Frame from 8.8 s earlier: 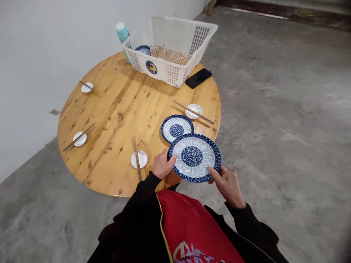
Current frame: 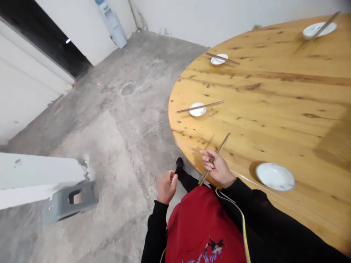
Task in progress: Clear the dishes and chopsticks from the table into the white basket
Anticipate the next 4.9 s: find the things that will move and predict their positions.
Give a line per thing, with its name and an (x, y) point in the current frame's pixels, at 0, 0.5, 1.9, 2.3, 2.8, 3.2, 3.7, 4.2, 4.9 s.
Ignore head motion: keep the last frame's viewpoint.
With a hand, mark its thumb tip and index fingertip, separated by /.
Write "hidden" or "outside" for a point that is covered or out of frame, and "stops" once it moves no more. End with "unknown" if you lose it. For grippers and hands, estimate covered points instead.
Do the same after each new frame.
pair of wooden chopsticks: (214, 159) (190, 134) (170, 63) (190, 55) (185, 59) (191, 46) (203, 14) (221, 0) outside
pair of wooden chopsticks: (200, 107) (200, 107) (176, 75) (191, 67) (186, 69) (192, 56) hidden hidden hidden
pair of wooden chopsticks: (223, 58) (223, 58) (223, 58) (223, 58) (226, 53) (208, 60) (204, 27) hidden hidden
left hand: (176, 174)/(176, 174) (174, 116)/(174, 110) (164, 76)/(166, 85) (184, 59)/(185, 63) (210, 51)/(212, 52) (193, 55)/(191, 59) (192, 26)/(192, 37) (214, 18)/(214, 23) outside/(256, 4)
right hand: (207, 151)/(203, 151) (186, 128)/(185, 128) (166, 57)/(163, 71) (188, 47)/(182, 62) (189, 50)/(181, 63) (197, 36)/(194, 47) (204, 5)/(199, 20) outside/(216, 4) outside

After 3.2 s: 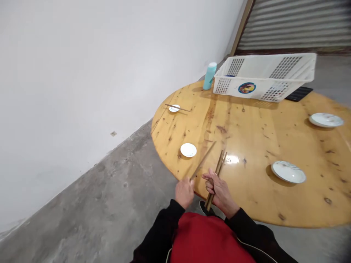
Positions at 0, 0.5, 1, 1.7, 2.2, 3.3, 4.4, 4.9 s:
pair of wooden chopsticks: (216, 180) (169, 161) (146, 145) (164, 118) (163, 122) (176, 117) (170, 118) (166, 134)
pair of wooden chopsticks: (202, 161) (169, 163) hidden hidden hidden hidden hidden hidden
pair of wooden chopsticks: (178, 107) (178, 107) (178, 107) (178, 107) (179, 107) (183, 127) hidden hidden
left hand: (190, 180)/(191, 184) (159, 178)/(169, 180) (140, 155)/(146, 155) (153, 122)/(158, 127) (166, 105)/(169, 103) (164, 127)/(164, 131) (170, 125)/(169, 129) (173, 106)/(173, 109)
right hand: (207, 169)/(205, 176) (162, 158)/(163, 168) (139, 143)/(140, 150) (156, 115)/(155, 122) (160, 118)/(158, 125) (173, 112)/(170, 120) (170, 111)/(168, 121) unknown

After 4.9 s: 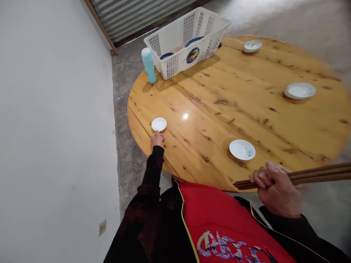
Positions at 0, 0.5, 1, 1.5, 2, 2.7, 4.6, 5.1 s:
pair of wooden chopsticks: (294, 185) (342, 224) outside outside outside outside hidden hidden
small white saucer: (159, 124) (181, 128) (233, 142) (230, 143) (277, 102) (283, 90) (240, 50) (243, 52)
small white saucer: (242, 150) (242, 150) (242, 150) (239, 146) (289, 103) hidden hidden hidden
left hand: (159, 128)/(163, 131) (177, 131)/(179, 132) (230, 144)/(232, 148) (236, 147)/(238, 150) (285, 104)/(287, 106) (289, 87)/(284, 87) (257, 43)/(248, 48) (258, 42)/(251, 49)

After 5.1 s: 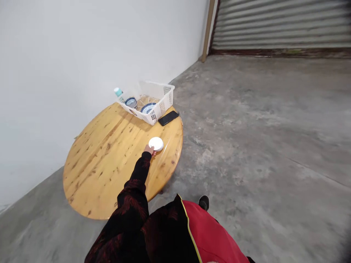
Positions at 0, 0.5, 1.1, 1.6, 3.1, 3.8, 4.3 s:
pair of wooden chopsticks: hidden (317, 212) (238, 121) (208, 110) (161, 104) stops
small white saucer: (156, 143) (154, 143) (155, 148) hidden (152, 135) (152, 135) (152, 132)

